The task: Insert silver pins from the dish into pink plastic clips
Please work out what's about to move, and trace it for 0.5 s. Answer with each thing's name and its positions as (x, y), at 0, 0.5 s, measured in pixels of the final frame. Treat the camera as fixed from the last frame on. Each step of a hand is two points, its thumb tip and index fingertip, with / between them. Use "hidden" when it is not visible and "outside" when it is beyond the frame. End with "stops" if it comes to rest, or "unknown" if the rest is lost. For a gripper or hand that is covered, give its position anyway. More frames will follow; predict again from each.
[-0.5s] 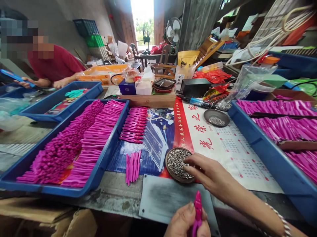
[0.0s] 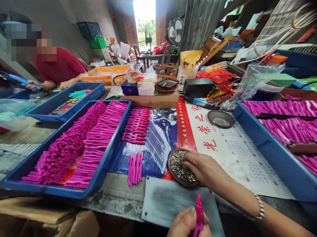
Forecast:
right hand: (186, 161)/(185, 166) (213, 206)/(214, 215)

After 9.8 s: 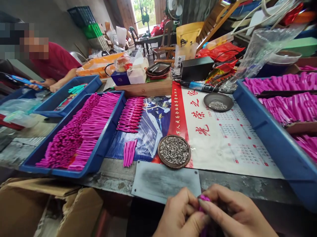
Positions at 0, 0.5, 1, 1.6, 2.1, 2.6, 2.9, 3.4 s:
pink clip handle pair: (204, 212) (203, 218) (199, 217) (196, 217) (199, 217) (192, 180) (198, 183) (200, 182)
left hand: (213, 212)/(199, 215) (211, 204)/(201, 202) (208, 201)/(199, 200) (205, 208)/(195, 206) (210, 203)/(198, 199) (201, 180)/(191, 179) (205, 187)/(198, 185) (211, 187)/(201, 186)
right hand: (198, 199)/(203, 216) (191, 185)/(203, 197) (189, 184)/(199, 195) (190, 194)/(196, 205) (187, 187)/(199, 198) (189, 172)/(189, 175) (196, 180)/(196, 184) (199, 179)/(200, 184)

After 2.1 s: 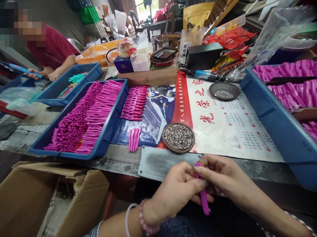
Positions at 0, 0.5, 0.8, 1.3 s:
pink clip handle pair: (203, 191) (197, 160) (202, 163) (205, 162)
left hand: (215, 178)/(201, 177) (206, 159)/(196, 160) (210, 166)/(202, 165) (215, 165)/(205, 166)
right hand: (193, 166)/(203, 177) (194, 153)/(194, 157) (201, 160)/(201, 164) (204, 160)/(204, 164)

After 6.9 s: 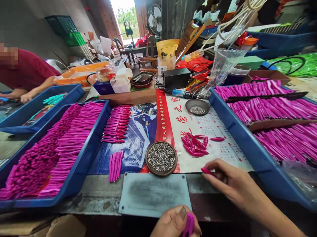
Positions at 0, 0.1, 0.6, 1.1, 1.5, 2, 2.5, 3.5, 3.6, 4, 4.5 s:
pink clip handle pair: (189, 225) (189, 225) (189, 232) (189, 234) (189, 235) (190, 236) outside outside outside outside (169, 235)
pointed pink clip jaw: (207, 171) (206, 190) (198, 206) (195, 206) (190, 206) (190, 211) (194, 213) (191, 216) (192, 219) (185, 228) (172, 214)
left hand: (184, 205)/(197, 230) (183, 205)/(196, 227) (184, 206)/(199, 232) (184, 211)/(199, 236) (182, 211)/(196, 234) (183, 212)/outside (185, 214)/outside (183, 219)/outside (182, 220)/outside (178, 218)/outside (165, 209)/(179, 221)
right hand: (204, 172)/(208, 174) (201, 191)/(207, 194) (195, 190)/(190, 202) (191, 187)/(193, 200) (182, 187)/(195, 200) (180, 190)/(193, 204) (184, 189)/(200, 206) (182, 193)/(198, 210) (181, 198)/(198, 213) (174, 205)/(191, 220) (164, 192)/(179, 208)

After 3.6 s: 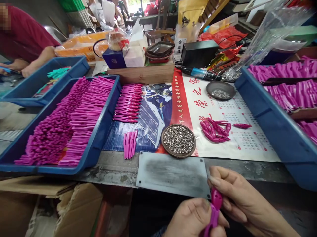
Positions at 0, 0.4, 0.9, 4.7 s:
pink clip handle pair: (212, 221) (206, 222) (193, 209) (187, 202)
pointed pink clip jaw: (216, 197) (208, 205) (196, 192) (190, 185)
left hand: (205, 198)/(220, 220) (201, 195)/(218, 215) (189, 187)/(201, 198) (181, 182)/(196, 195)
right hand: (206, 178)/(220, 193) (199, 184)/(213, 198) (189, 171)/(200, 187) (183, 140)/(183, 146)

